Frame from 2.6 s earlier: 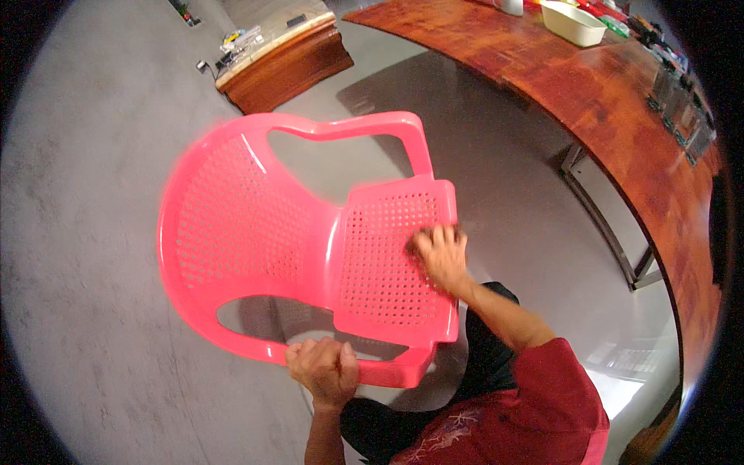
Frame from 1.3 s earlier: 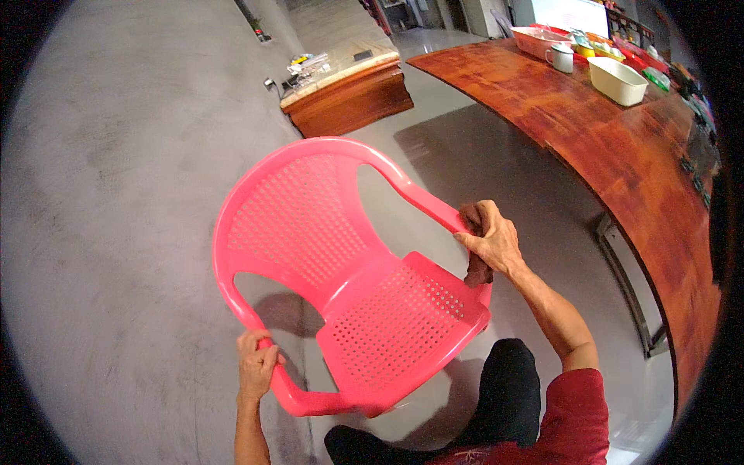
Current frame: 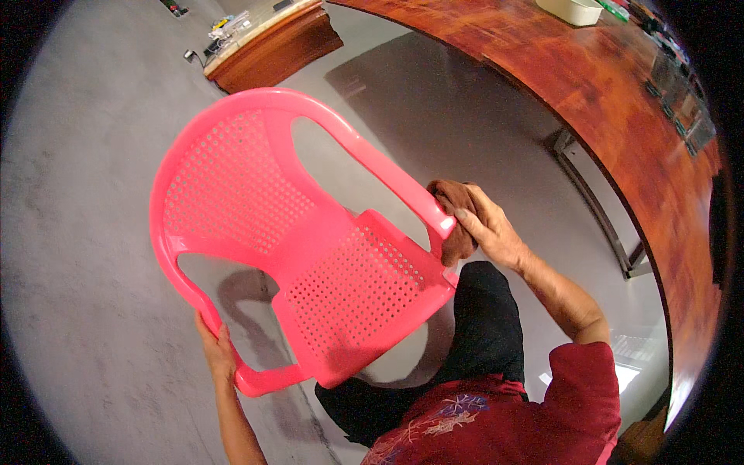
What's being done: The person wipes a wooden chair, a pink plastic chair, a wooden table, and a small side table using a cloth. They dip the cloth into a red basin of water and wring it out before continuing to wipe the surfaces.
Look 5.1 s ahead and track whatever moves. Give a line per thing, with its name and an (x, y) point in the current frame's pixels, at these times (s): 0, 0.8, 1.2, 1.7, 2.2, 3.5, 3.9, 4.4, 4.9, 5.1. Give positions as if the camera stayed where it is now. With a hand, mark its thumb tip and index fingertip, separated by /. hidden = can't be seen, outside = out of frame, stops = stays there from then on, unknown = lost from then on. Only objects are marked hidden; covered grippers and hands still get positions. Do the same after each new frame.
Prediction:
pink plastic armchair: (302, 244) (310, 242) (337, 229) (303, 246) (278, 260) (243, 279) (223, 276) (224, 279) (213, 276) (219, 272)
brown cloth: (455, 221) (461, 266) (492, 271) (463, 294) (414, 308) (363, 306) (377, 373) (665, 257) (671, 254) (667, 250)
left hand: (223, 326)/(197, 309) (228, 322)/(219, 312) (253, 303)/(242, 291) (222, 331)/(225, 323) (219, 354)/(219, 353) (219, 371)/(227, 373) (187, 376)/(194, 373) (249, 377)/(245, 359) (270, 402)/(264, 390) (270, 401)/(268, 394)
right hand: (456, 211)/(452, 188) (463, 275)/(462, 263) (496, 260)/(492, 261) (465, 285)/(463, 272) (413, 292)/(404, 292) (361, 316)/(366, 297) (377, 368)/(369, 345) (660, 228)/(661, 197) (668, 246)/(671, 221) (661, 249)/(666, 218)

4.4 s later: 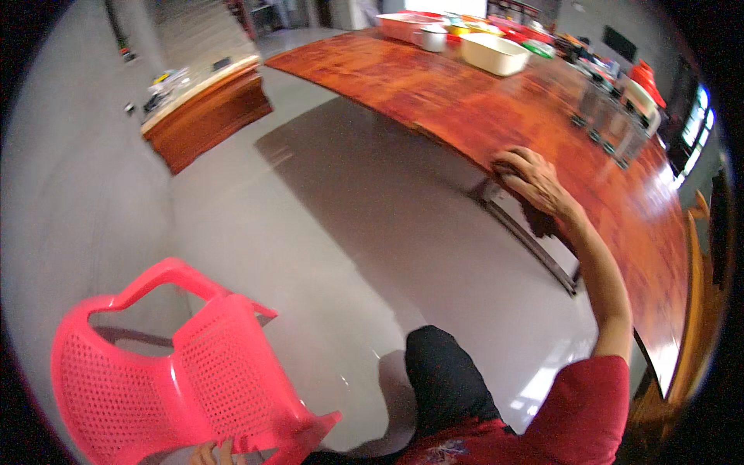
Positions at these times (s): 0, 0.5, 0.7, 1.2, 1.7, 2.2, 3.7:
pink plastic armchair: (180, 384) (166, 379) (170, 375) (195, 362) stops
brown cloth: (525, 195) (529, 190) (524, 190) (515, 189) (511, 190) (432, 148) (268, 87)
left hand: (246, 457)/(234, 442) outside/(265, 464) outside outside/(290, 459) (348, 451)/(337, 434) (262, 318)/(258, 308) (193, 146)/(195, 154)
right hand: (509, 181)/(501, 160) (522, 187)/(518, 170) (519, 192)/(512, 171) (508, 208)/(504, 184) (505, 212)/(506, 185) (419, 160)/(420, 139) (277, 83)/(277, 81)

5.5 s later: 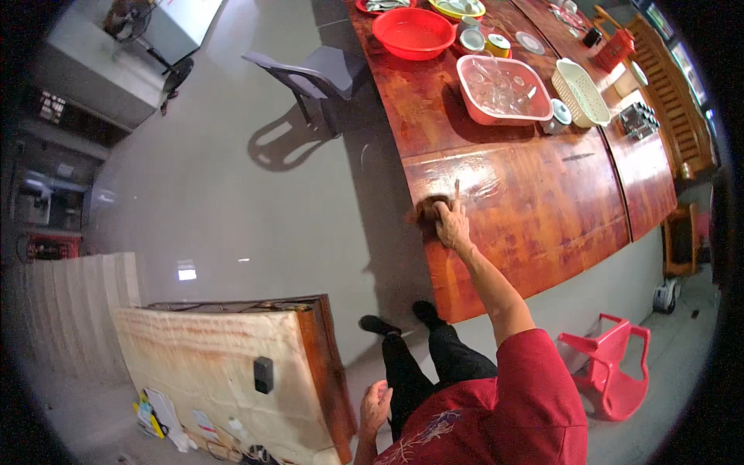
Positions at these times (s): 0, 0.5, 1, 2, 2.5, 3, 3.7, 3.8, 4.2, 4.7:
brown cloth: (429, 214) (472, 301) (441, 196) (437, 205) (423, 115) (429, 121) (425, 41) (426, 44) (416, 51) (398, 81)
round red basin: (414, 34) (414, 34) (414, 34) (414, 34) (414, 34) (414, 34) (414, 34) (414, 34) (419, 45) (403, 74)
left hand: (391, 388)/(385, 379) (324, 349)/(321, 339) (321, 284)/(319, 275) (270, 159)/(273, 155) (319, 119)/(324, 116) (347, 89)/(351, 89) (395, 40)/(402, 28) (395, 40)/(402, 25) (384, 55)/(388, 56) (359, 72)/(369, 74)
right hand: (441, 223)/(437, 208) (477, 306)/(483, 299) (421, 209)/(429, 200) (432, 195)/(440, 191) (403, 124)/(405, 113) (427, 119)/(431, 120) (420, 55)/(431, 44) (418, 57)/(428, 47) (405, 61)/(411, 62) (403, 95)/(415, 92)

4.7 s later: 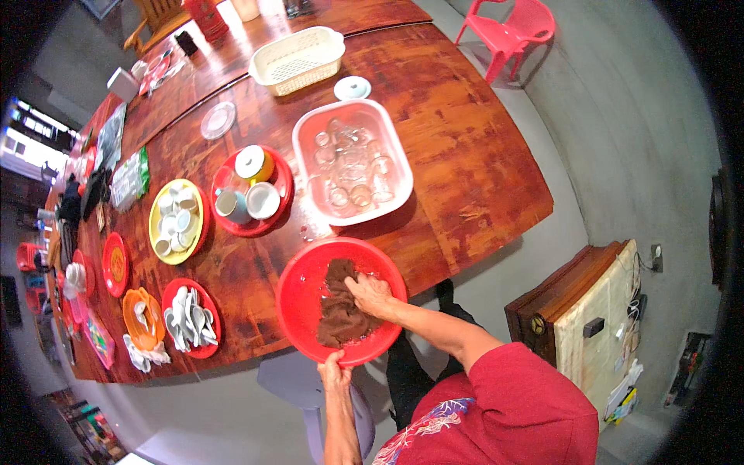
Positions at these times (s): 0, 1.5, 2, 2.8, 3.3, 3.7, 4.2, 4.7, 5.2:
brown cloth: (343, 305) (476, 198) (472, 186) (482, 200) (479, 199) (491, 189) (470, 196) (495, 184) (475, 195)
round red basin: (342, 301) (487, 196) (492, 190) stops
left hand: (342, 352)/(330, 339) (470, 205)/(447, 189) (462, 188)/(474, 201) (466, 185)/(473, 193) (457, 193)/(469, 199) (475, 188)/(482, 193) (454, 189)/(462, 201) (470, 184)/(483, 189) (455, 190)/(450, 201)
right hand: (361, 295)/(354, 282) (493, 204)/(499, 185) (482, 199)/(477, 193) (485, 181)/(488, 176) (479, 207)/(484, 204) (478, 182)/(483, 185) (472, 197)/(474, 192) (489, 185)/(496, 189) (483, 186)/(485, 174)

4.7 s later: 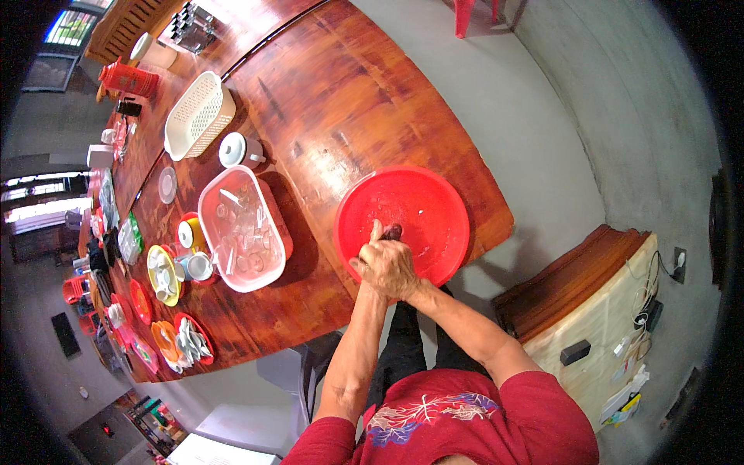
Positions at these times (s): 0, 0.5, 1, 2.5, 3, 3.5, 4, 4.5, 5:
brown cloth: (391, 236) (391, 231) (382, 255) (393, 240) (414, 250) (409, 258) (408, 242) (407, 236) (401, 255)
left hand: (370, 231)/(388, 232) (352, 240)/(366, 237) (372, 227)/(391, 227) (397, 250)/(387, 239) (391, 222)/(414, 221) (428, 253)/(425, 238) (427, 248)/(421, 257) (425, 247)/(421, 232) (427, 268)/(419, 263)
right hand: (354, 263)/(370, 261) (404, 217)/(407, 200) (356, 295)/(367, 287) (367, 269)/(375, 262) (402, 223)/(393, 225) (392, 224)/(380, 225) (391, 220)/(385, 224) (404, 201)/(397, 200) (383, 217)/(376, 224)

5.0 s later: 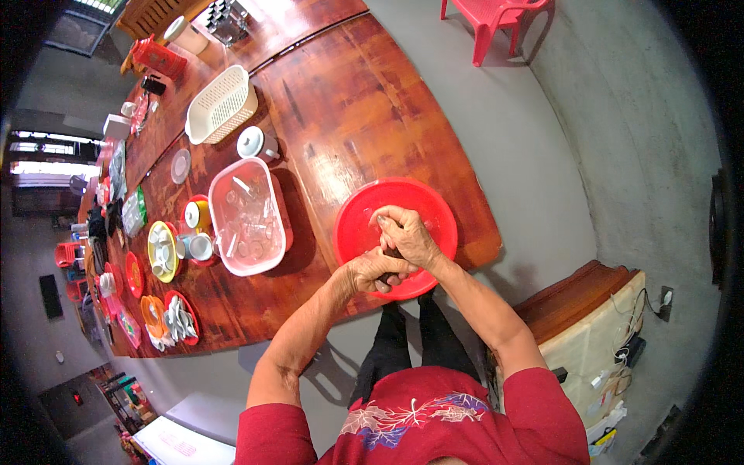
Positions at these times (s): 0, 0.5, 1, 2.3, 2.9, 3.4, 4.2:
brown cloth: (392, 256) (391, 250) (389, 245) hidden (373, 248) (383, 239) (384, 240)
left hand: (414, 271)/(407, 266) (411, 247)/(402, 251) (400, 267)/(387, 268) (403, 263)/(399, 257) (392, 246)/(378, 235) (396, 252)/(388, 222) (373, 220)/(399, 212)
right hand: (380, 220)/(373, 225) (394, 213)/(393, 218) (403, 258)/(374, 235) (394, 256)/(391, 251) (390, 253)/(379, 244) (393, 258)/(383, 235) (388, 246)/(400, 243)

